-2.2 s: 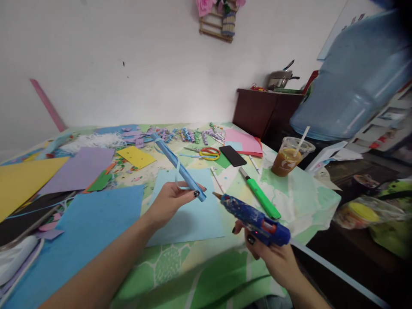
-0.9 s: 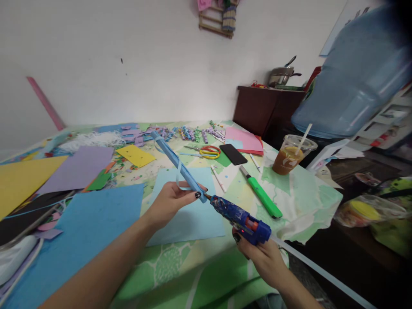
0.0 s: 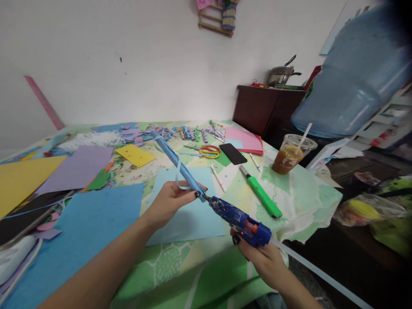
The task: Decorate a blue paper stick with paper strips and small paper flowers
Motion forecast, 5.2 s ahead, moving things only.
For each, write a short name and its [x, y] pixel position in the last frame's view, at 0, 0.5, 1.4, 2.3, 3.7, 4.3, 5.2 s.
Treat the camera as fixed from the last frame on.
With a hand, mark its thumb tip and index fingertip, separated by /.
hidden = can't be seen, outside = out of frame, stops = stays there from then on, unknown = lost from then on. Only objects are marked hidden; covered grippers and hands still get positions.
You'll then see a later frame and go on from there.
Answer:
blue dotted paper stick: [182, 169] [182, 169] [189, 165] [190, 164] [186, 160] [185, 160] [174, 147]
blue hot glue gun: [243, 221] [245, 222] [310, 215] [305, 199] stops
left hand: [200, 193]/[204, 189] [201, 192]/[204, 189] [200, 191]/[202, 194] [197, 190]/[203, 194] [201, 192]/[207, 192] [201, 191]/[207, 192] [191, 179]/[190, 182]
right hand: [236, 239]/[232, 233] [238, 238]/[234, 231] [280, 219]/[271, 215] [275, 196]/[275, 189] [213, 201]/[201, 197] [216, 205]/[202, 193] [196, 189]/[191, 180]

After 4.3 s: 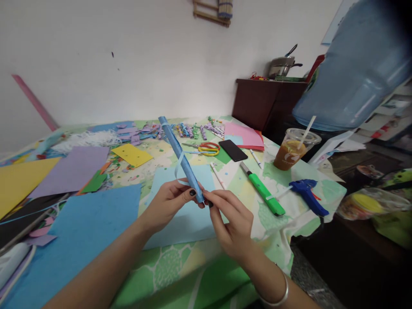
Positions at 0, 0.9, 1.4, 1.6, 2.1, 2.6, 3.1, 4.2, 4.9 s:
blue dotted paper stick: [182, 160] [170, 145] [173, 147] [175, 148] [177, 149] [179, 148] [180, 148] [179, 150] [167, 165]
left hand: [200, 191]/[207, 192] [189, 179]/[188, 182] [179, 178]/[172, 184] [181, 179]/[175, 185] [179, 180]/[180, 185] [180, 180]/[182, 179] [180, 179]/[181, 179] [180, 179]/[180, 182] [165, 162]/[161, 153]
right hand: [216, 206]/[201, 195] [195, 190]/[189, 180] [176, 172]/[174, 155] [176, 174]/[178, 157] [175, 174]/[180, 158] [178, 173]/[182, 158] [177, 173]/[181, 158] [177, 173]/[180, 158] [172, 184]/[172, 165]

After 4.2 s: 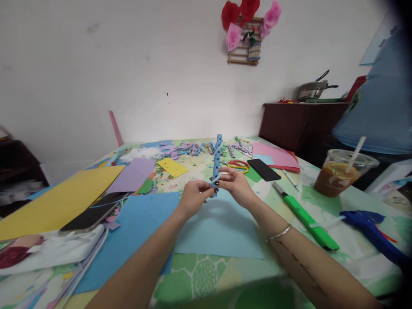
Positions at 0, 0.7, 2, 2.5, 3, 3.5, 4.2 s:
blue dotted paper stick: [217, 164] [206, 176] [202, 184] [199, 191] [201, 186] [201, 187] [204, 177]
left hand: [217, 190]/[216, 193] [207, 173]/[202, 166] [190, 162]/[191, 159] [189, 161]/[189, 164] [188, 162]/[188, 158] [192, 163]/[188, 156] [209, 180]/[207, 178]
right hand: [216, 184]/[217, 172] [211, 194]/[209, 177] [210, 203]/[204, 186] [208, 208]/[202, 191] [210, 205]/[203, 189] [207, 206]/[203, 190] [215, 185]/[220, 183]

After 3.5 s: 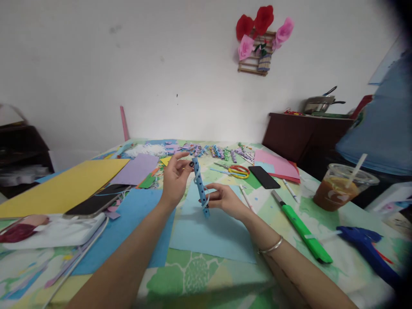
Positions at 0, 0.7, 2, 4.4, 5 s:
blue dotted paper stick: [201, 187] [205, 177] [201, 182] [145, 198] [145, 198]
large light blue paper sheet: [212, 223] [212, 223] [212, 223] [241, 165] [237, 171]
small yellow paper rectangle: [165, 160] [165, 160] [165, 160] hidden [177, 146]
left hand: [195, 163]/[192, 156] [209, 181]/[208, 179] [202, 185]/[194, 175] unknown
right hand: [205, 206]/[202, 191] [215, 187]/[220, 185] [214, 187]/[216, 181] [251, 171]/[259, 168] [249, 178]/[257, 172]

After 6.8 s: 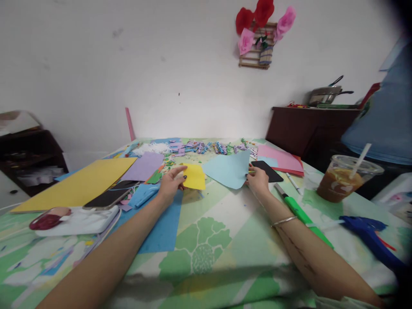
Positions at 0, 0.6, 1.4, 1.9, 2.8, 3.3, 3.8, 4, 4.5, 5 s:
large light blue paper sheet: [229, 164] [228, 160] [216, 193] stops
small yellow paper rectangle: [194, 176] [180, 158] [202, 192] stops
left hand: [187, 178]/[187, 168] [172, 167]/[172, 156] [191, 189]/[193, 185] [162, 164]/[160, 161] [157, 160]/[155, 159] [161, 168]/[159, 168] [161, 169]/[159, 167] unknown

